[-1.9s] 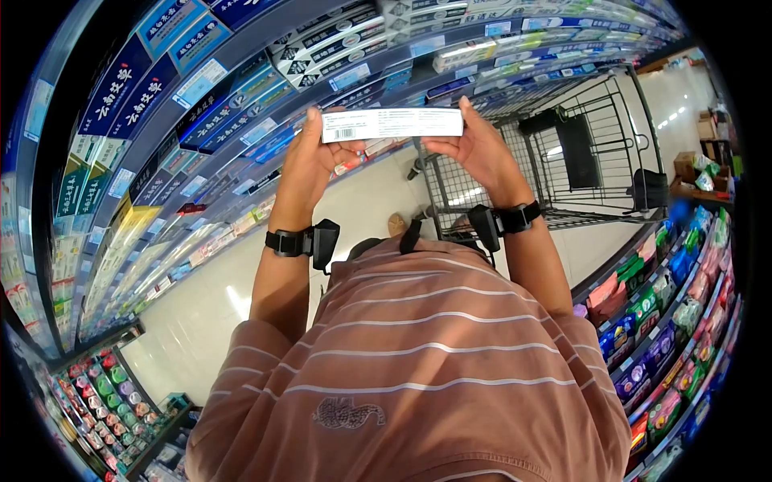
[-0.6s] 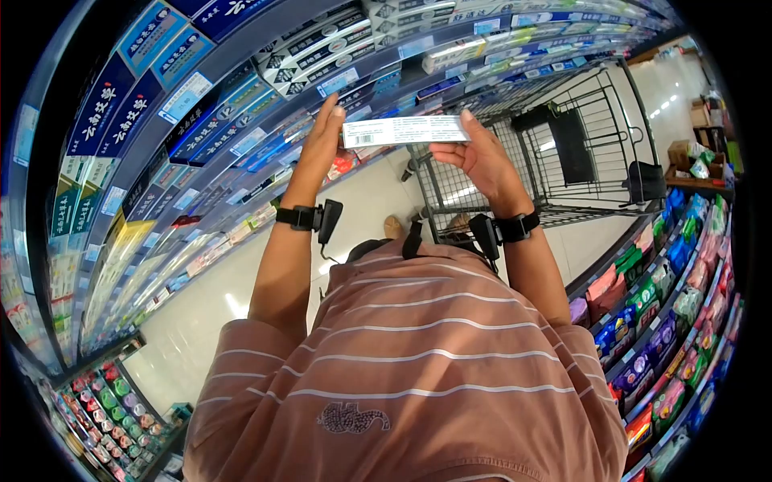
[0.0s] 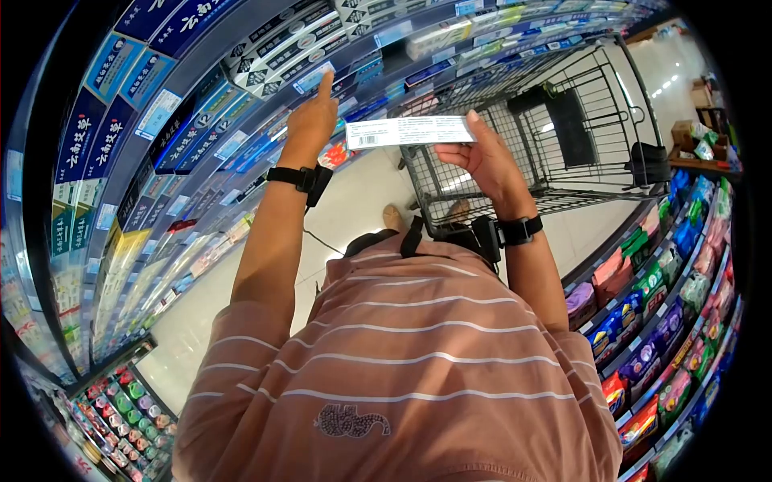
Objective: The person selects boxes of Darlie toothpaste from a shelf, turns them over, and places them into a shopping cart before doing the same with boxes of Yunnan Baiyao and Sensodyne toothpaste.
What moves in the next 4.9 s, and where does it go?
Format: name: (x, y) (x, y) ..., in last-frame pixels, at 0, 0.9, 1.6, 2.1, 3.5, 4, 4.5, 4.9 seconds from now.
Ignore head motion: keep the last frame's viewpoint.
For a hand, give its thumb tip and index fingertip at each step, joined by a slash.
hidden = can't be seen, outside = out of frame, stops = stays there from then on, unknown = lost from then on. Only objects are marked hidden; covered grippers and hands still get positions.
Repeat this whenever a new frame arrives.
white and navy toothpaste box: (410, 131) (391, 131) (371, 111) (484, 126) (506, 151) (510, 157) stops
white and navy toothpaste box with orange emblem: outside outside outside outside (417, 68) stops
left hand: (336, 103)/(327, 74) (370, 116)/(375, 141) (343, 61)/(332, 46) (388, 3)/outside (418, 73)/(413, 51) (423, 73)/(418, 53) stops
right hand: (472, 113)/(447, 122) (449, 86)/(427, 96) (385, 84)/(366, 89) (504, 108)/(480, 107) (523, 134)/(502, 137) (527, 141)/(508, 146) stops

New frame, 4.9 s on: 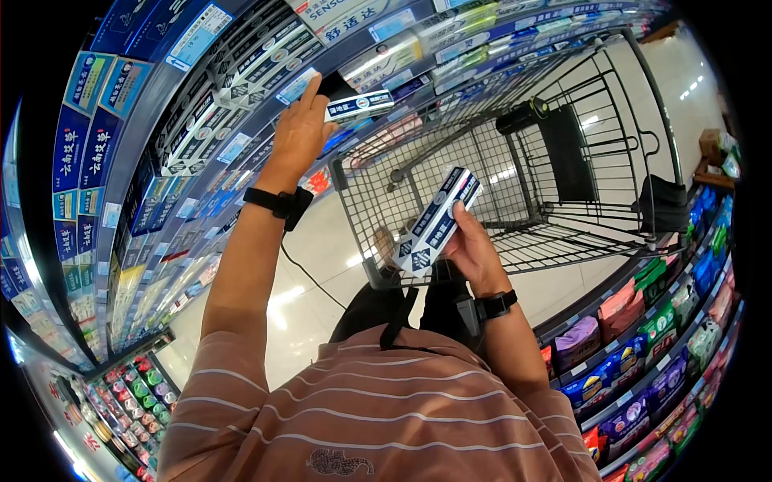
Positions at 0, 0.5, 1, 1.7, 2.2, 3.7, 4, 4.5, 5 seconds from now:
white and navy toothpaste box: (438, 221) (439, 222) (439, 214) (365, 222) (329, 227) (351, 226) (321, 224) (289, 225) (296, 226)
white and navy toothpaste box with orange emblem: (358, 106) (357, 106) (344, 116) (252, 171) (211, 201) (251, 41) (248, 48) stops
pair of white and navy toothpaste boxes: (187, 125) (187, 125) (187, 125) (187, 125) (187, 125) (187, 125) (187, 125) (190, 122) (199, 115)
left hand: (332, 127)/(325, 104) (332, 127)/(324, 105) (315, 140)/(321, 134) (200, 183)/(241, 182) (166, 202)/(196, 228) (234, 77)/(217, 57) (210, 141)/(170, 106) (201, 153)/(170, 124) (207, 142)/(173, 97)
right hand: (462, 201)/(439, 206) (462, 205)/(439, 206) (464, 193)/(440, 193) (381, 193)/(362, 190) (341, 201)/(327, 196) (367, 202)/(352, 202) (330, 199)/(318, 199) (291, 201)/(286, 203) (301, 203)/(293, 203)

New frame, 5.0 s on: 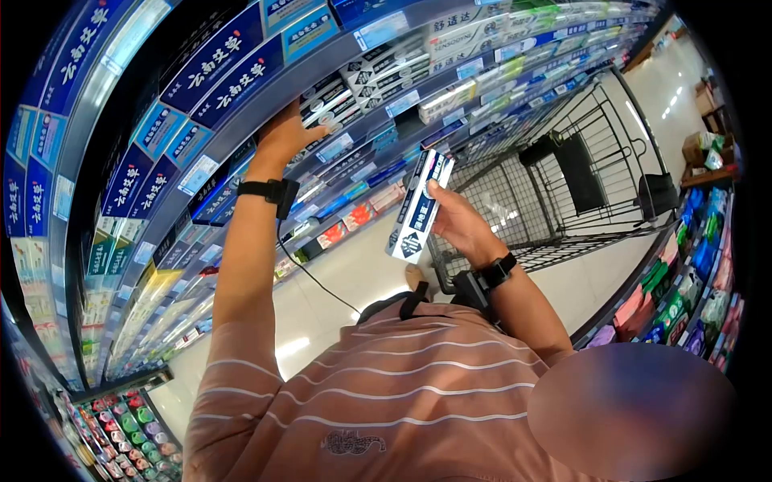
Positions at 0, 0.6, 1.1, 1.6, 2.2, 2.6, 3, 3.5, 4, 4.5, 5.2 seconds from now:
white and navy toothpaste box: (420, 206) (432, 197) (448, 199) (459, 200) (474, 193) (494, 198) (545, 188) (551, 206) stops
pair of white and navy toothpaste boxes: (311, 107) (315, 114) (313, 115) (318, 121) (359, 145) (473, 177) (527, 180) (545, 198) (545, 199) (543, 202) (538, 206)
left hand: (326, 129)/(299, 80) (318, 131)/(289, 98) (312, 135)/(283, 95) (320, 144)/(296, 104) (370, 173)/(329, 132) (486, 177)/(475, 173) (534, 174)/(530, 186) (552, 191)/(546, 204) (549, 200)/(542, 202) (444, 134)/(432, 128) (333, 134)/(317, 82)
right hand: (433, 182)/(415, 188) (436, 175)/(417, 186) (449, 172)/(432, 181) (464, 176)/(444, 187) (476, 179)/(465, 181) (497, 186)/(488, 191) (542, 176)/(542, 186) (551, 200)/(554, 201) (547, 194)/(551, 194) (524, 153)/(521, 158) (399, 176)/(391, 179)

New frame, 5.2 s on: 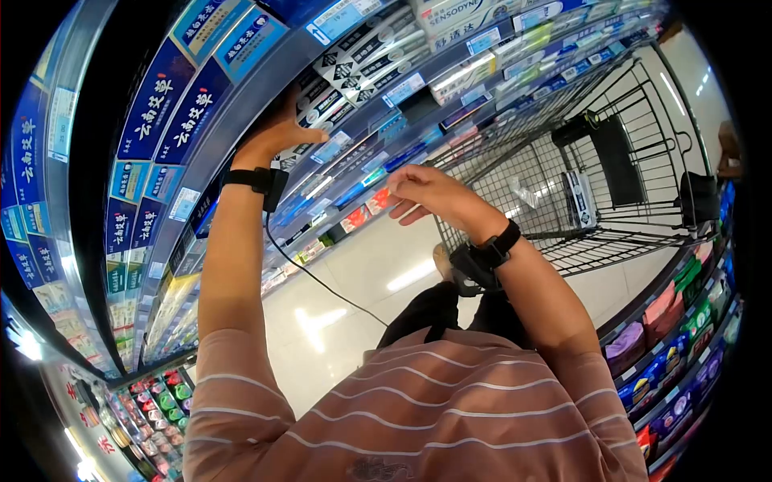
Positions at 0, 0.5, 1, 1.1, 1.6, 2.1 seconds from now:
stack of white and navy toothpaste boxes: (311, 117) (303, 118) (305, 120) (304, 120) (296, 114) (295, 126)
left hand: (323, 136)/(300, 78) (315, 135)/(297, 78) (310, 129)/(292, 80) (309, 124)/(290, 79) (301, 92)/(282, 64) (292, 98)/(275, 83)
right hand: (395, 186)/(389, 187) (348, 159)/(346, 165) (342, 152)/(342, 158) (345, 153)/(345, 158) (324, 130)/(326, 127) (304, 111)/(302, 115)

